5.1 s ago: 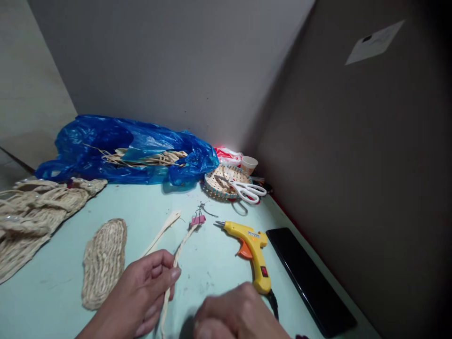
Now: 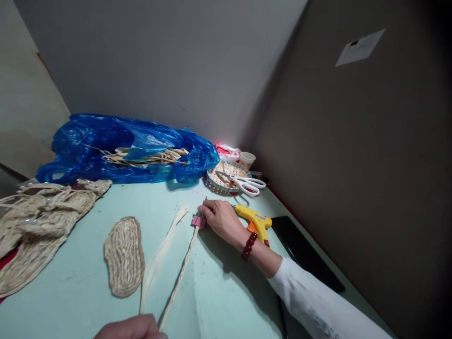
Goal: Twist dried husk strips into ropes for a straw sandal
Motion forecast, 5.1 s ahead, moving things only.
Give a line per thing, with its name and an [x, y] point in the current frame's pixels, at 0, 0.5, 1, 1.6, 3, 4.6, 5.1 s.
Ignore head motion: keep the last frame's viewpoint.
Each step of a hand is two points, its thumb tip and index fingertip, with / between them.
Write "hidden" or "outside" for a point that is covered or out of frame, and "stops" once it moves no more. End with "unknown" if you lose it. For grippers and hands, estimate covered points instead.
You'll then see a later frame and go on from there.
twisted husk rope: hidden hidden [122, 197] [161, 211] stops
wide flat husk strip: [160, 254] [160, 254] [160, 254] [160, 254] [207, 238] [225, 226] [245, 227]
right hand: [202, 206]/[205, 220] [202, 207]/[205, 219] [203, 206]/[207, 219] [228, 220]/[227, 229] [221, 220]/[222, 227] [231, 206]/[226, 218] [253, 190]/[247, 209]

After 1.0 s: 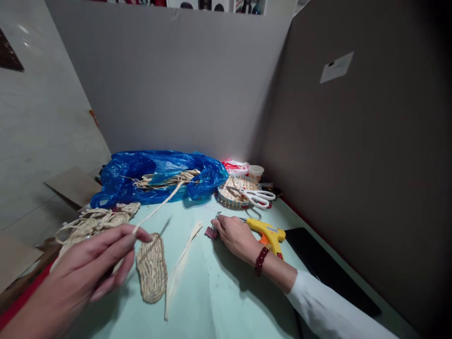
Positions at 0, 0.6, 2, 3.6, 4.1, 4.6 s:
twisted husk rope: [150, 216] [180, 227] stops
wide flat husk strip: [179, 266] [179, 266] [208, 259] [224, 248] [240, 247] [239, 274]
left hand: [148, 234]/[152, 235] [162, 222]/[161, 220] [219, 225]/[215, 234] [231, 246]/[222, 252] unknown
right hand: [215, 220]/[220, 233] [237, 233]/[237, 241] [228, 232]/[230, 239] [235, 219]/[233, 230] [257, 203]/[255, 221] [223, 241]/[231, 259]

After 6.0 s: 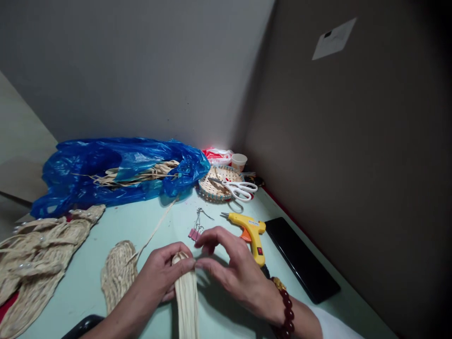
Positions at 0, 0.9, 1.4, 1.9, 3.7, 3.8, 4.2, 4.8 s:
wide flat husk strip: [186, 297] [185, 281] [182, 274] [183, 307] [189, 295] [190, 299] [181, 302] [189, 330]
right hand: [196, 262]/[196, 253] [190, 269]/[196, 260] [192, 275]/[208, 262] [205, 271]/[210, 288] unknown

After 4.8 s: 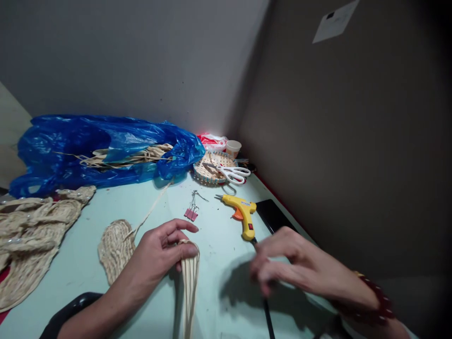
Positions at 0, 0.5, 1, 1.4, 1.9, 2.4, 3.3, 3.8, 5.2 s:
wide flat husk strip: [189, 287] [192, 270] [188, 263] [179, 268] [177, 269] [169, 268] [148, 260] [156, 252] [161, 244]
pink binder clip: [191, 215] [191, 215] [191, 215] [191, 215] [191, 215] [191, 215] [187, 209] [186, 207] [185, 200]
left hand: [200, 244]/[197, 234] [195, 234]/[188, 231] [191, 226]/[186, 241] [192, 230]/[191, 243] [198, 230]/[200, 248] [197, 231]/[191, 238] [177, 208]/[175, 217] [179, 209]/[176, 215] [180, 206]/[177, 209]
right hand: [255, 278]/[257, 294] [190, 232]/[196, 235] [197, 222]/[201, 229] [191, 225]/[190, 229] [196, 226]/[191, 232] [192, 233]/[189, 228] [193, 205]/[195, 207] [189, 206]/[185, 198] [188, 195]/[187, 201]

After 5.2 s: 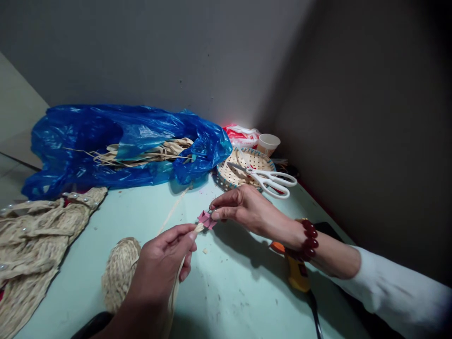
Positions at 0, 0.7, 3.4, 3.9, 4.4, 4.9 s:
wide flat husk strip: [174, 287] [180, 281] outside outside [224, 320] [225, 322]
pink binder clip: [207, 219] [205, 223] [217, 236] stops
left hand: [201, 230]/[196, 228] [205, 227]/[199, 231] outside [206, 307]/[202, 302] [226, 279]/[216, 280] [224, 285]/[219, 282]

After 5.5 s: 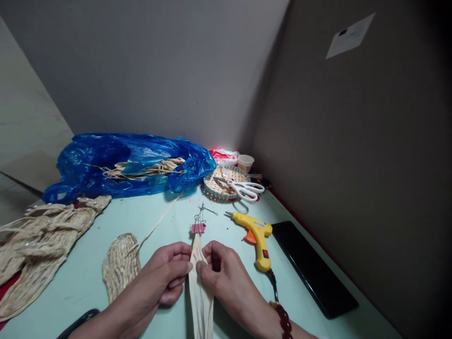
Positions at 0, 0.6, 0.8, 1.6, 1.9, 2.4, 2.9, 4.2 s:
wide flat husk strip: [201, 290] [201, 292] [201, 294] [202, 300] [198, 290] [198, 292] [206, 293] [202, 291]
left hand: [200, 265]/[199, 259] [200, 264]/[198, 259] [203, 262]/[197, 260] [202, 264]/[200, 257] [193, 261]/[192, 260] [188, 260]/[192, 278] unknown
right hand: [200, 264]/[202, 266] [199, 267]/[203, 267] [199, 269]/[204, 267] [202, 267]/[203, 260] [203, 266]/[202, 261] [209, 274]/[206, 266] [203, 286]/[207, 273] [205, 266]/[209, 278]

